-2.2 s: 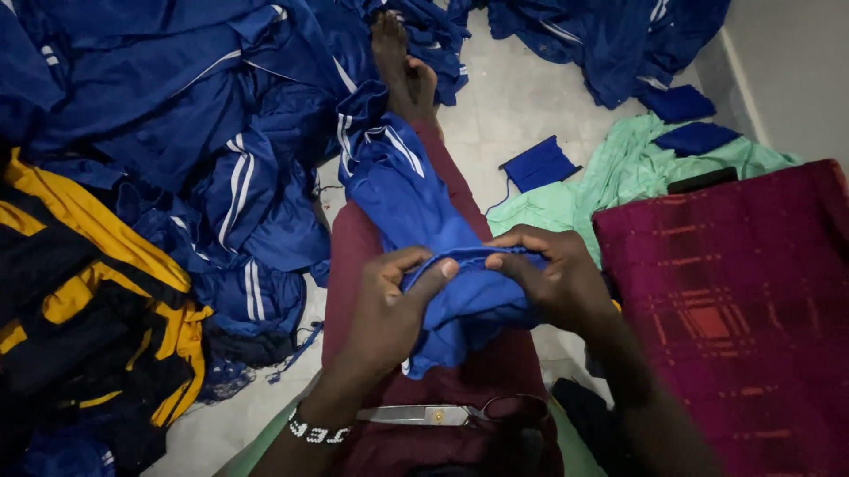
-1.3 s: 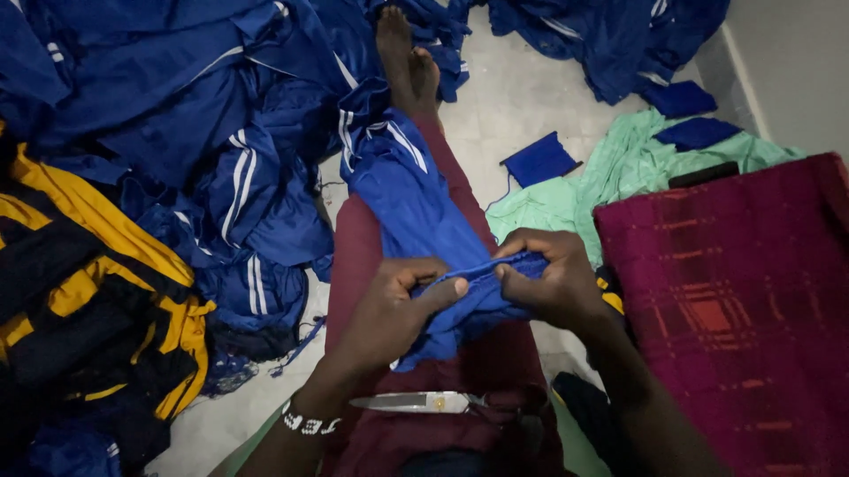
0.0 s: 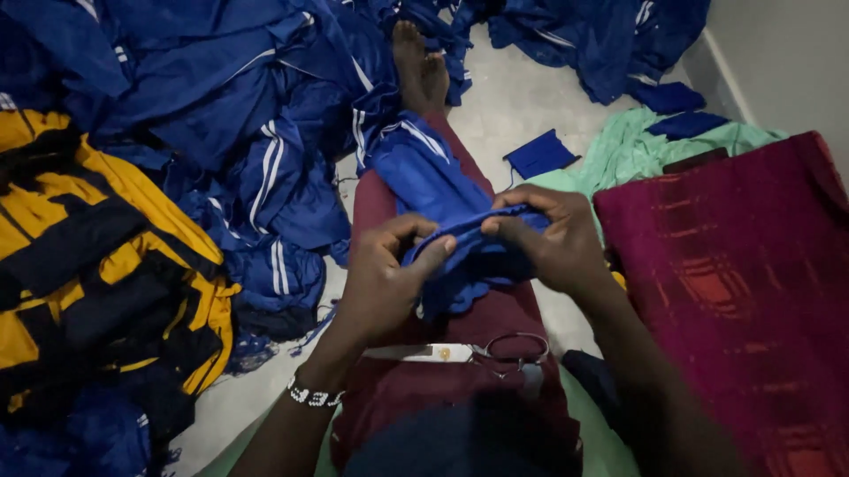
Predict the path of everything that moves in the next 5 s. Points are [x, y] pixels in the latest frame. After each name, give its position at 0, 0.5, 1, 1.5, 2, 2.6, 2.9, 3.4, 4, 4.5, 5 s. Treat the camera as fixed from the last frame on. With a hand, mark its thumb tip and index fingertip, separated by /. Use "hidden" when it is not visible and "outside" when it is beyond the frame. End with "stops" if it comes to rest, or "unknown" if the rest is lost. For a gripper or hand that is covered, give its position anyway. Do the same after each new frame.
blue track pants with white stripes: [451, 228] [442, 177] [438, 174] [442, 167] [445, 164] [444, 164] [444, 154] [446, 161] [437, 152] [436, 171] [423, 168]
left hand: [458, 248]/[451, 244] [436, 168]/[434, 187] [454, 173]/[446, 173] [430, 147]/[436, 159] [456, 157]/[454, 169] [454, 159]/[452, 164] [441, 146]/[440, 149] [424, 159]/[450, 138] [449, 162]/[452, 157] [446, 185]/[450, 184] [447, 181]/[441, 205]
right hand: [486, 229]/[491, 221] [479, 163]/[480, 161] [478, 155]/[487, 164] [474, 153]/[471, 161] [486, 152]/[490, 171] [480, 155]/[490, 166] [462, 145]/[457, 141] [493, 138]/[499, 142] [444, 166]/[444, 149] [473, 158]/[480, 162] [475, 147]/[439, 174]

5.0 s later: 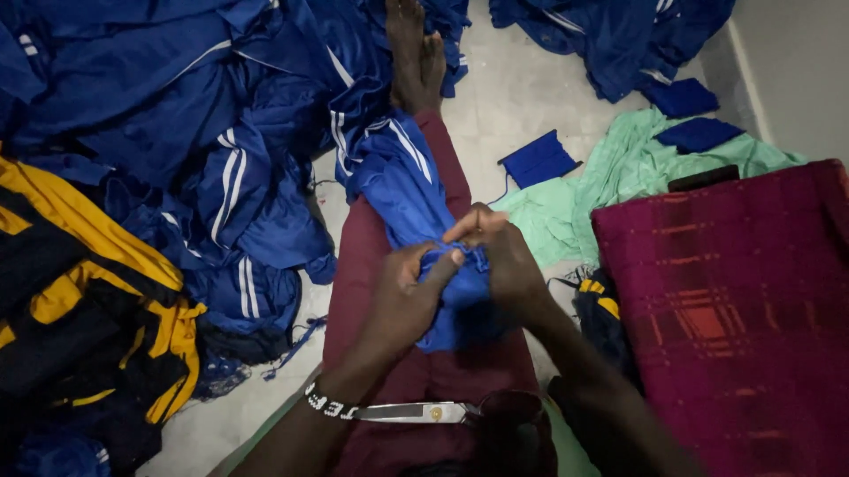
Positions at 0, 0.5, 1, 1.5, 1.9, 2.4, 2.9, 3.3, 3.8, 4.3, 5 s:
blue track pants with white stripes: [431, 238] [394, 238] [414, 229] [427, 239] [421, 244] [407, 232] [419, 238] [425, 239] [412, 229] [415, 239] [413, 238]
left hand: [459, 258]/[451, 284] [316, 250]/[342, 264] [399, 239]/[406, 274] [410, 267]/[421, 281] [399, 273]/[408, 297] [395, 328]/[393, 375] [412, 241]/[412, 220] [383, 257]/[403, 219] [432, 255]/[437, 250] [384, 261]/[399, 231] [437, 250]/[421, 286]
right hand: [491, 219]/[448, 240] [636, 173]/[634, 184] [463, 191]/[446, 182] [494, 183]/[505, 195] [456, 274]/[456, 247] [485, 194]/[461, 169] [466, 226]/[483, 213] [454, 234]/[460, 217] [446, 242]/[429, 200] [466, 217]/[481, 219] [505, 183]/[441, 246]

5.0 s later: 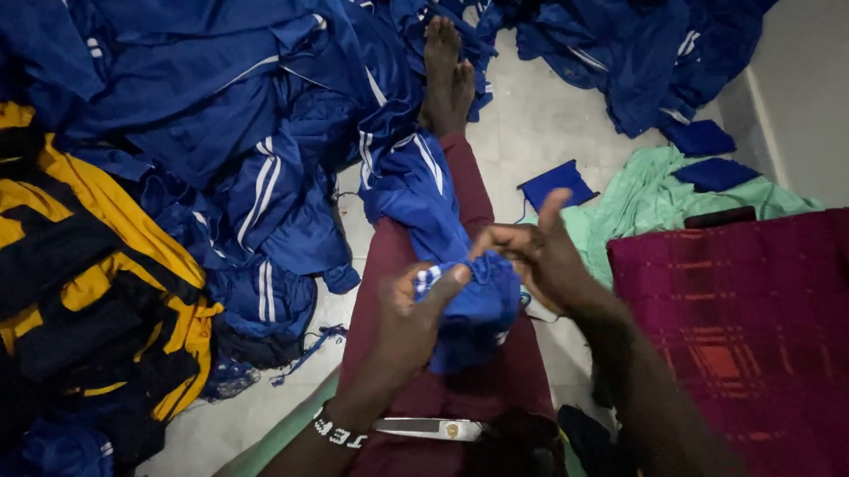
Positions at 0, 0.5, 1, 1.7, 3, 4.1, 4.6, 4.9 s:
blue track pants with white stripes: [448, 254] [447, 260] [455, 251] [455, 231] [452, 235] [458, 244] [439, 241] [457, 246]
left hand: [472, 268]/[452, 302] [427, 270]/[442, 275] [422, 365]/[426, 400] [461, 246]/[460, 238] [476, 274]/[474, 267] [474, 296]/[477, 281] [477, 281]/[465, 308] [468, 270]/[463, 290]
right hand: [546, 210]/[472, 264] [526, 266]/[521, 266] [536, 182]/[540, 178] [464, 247]/[469, 212] [468, 272]/[465, 255] [496, 248]/[526, 261] [486, 230]/[455, 263] [531, 239]/[513, 258]

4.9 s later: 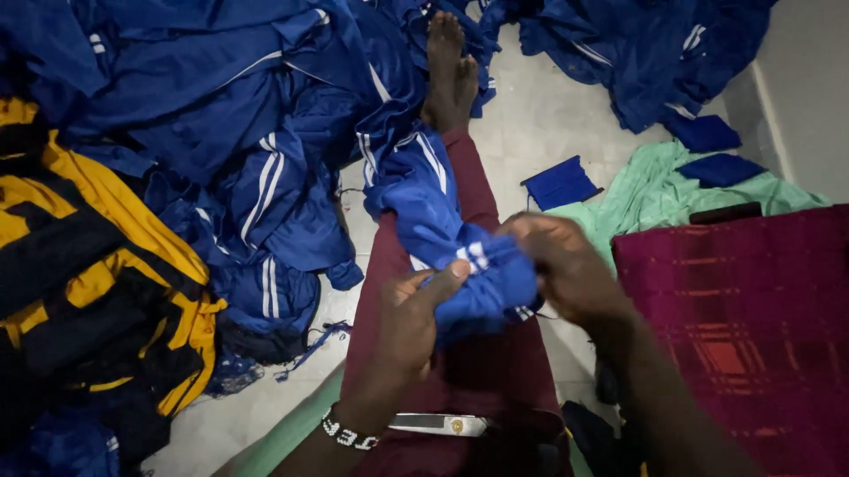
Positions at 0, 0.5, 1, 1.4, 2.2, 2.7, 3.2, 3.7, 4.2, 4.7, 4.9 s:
blue track pants with white stripes: [448, 241] [449, 241] [456, 260] [491, 223] [473, 229] [470, 235] [469, 236] [469, 235] [438, 232] [437, 222] [455, 229]
left hand: [459, 265]/[455, 285] [477, 283]/[460, 337] [466, 337]/[441, 368] [482, 235]/[484, 215] [476, 257]/[479, 239] [444, 288]/[460, 237] [414, 277]/[447, 237] [460, 280]/[475, 255] [453, 234]/[438, 210] [463, 234]/[446, 195] [471, 249]/[454, 207]
right hand: [522, 233]/[505, 252] [495, 214]/[490, 217] [524, 204]/[516, 142] [536, 210]/[551, 198] [528, 222]/[532, 217] [505, 223]/[502, 225] [531, 213]/[525, 217] [527, 218]/[525, 224] [494, 224]/[483, 217] [455, 271]/[442, 239] [465, 283]/[452, 240]

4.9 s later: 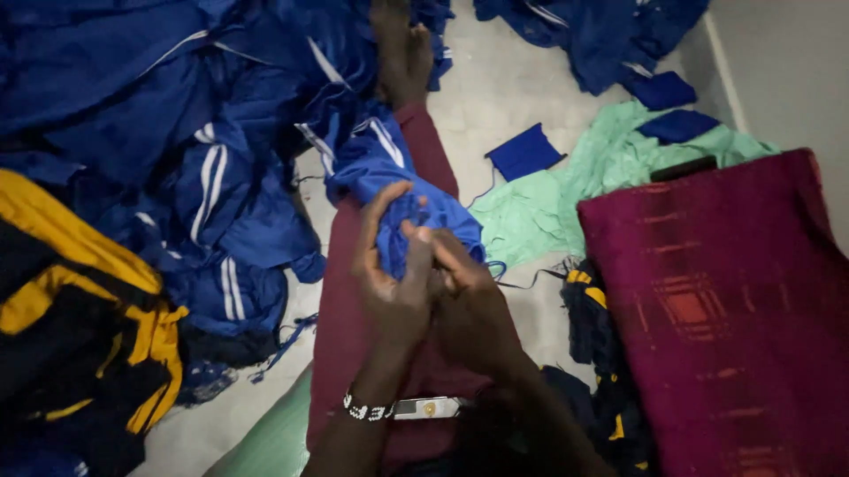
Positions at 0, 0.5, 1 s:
blue track pants with white stripes: [409, 209] [450, 204] [433, 205]
left hand: [426, 229]/[405, 186] [419, 243]/[424, 214] [437, 263]/[445, 274]
right hand: [425, 265]/[408, 220] [435, 282]/[415, 244] [459, 249]/[419, 241]

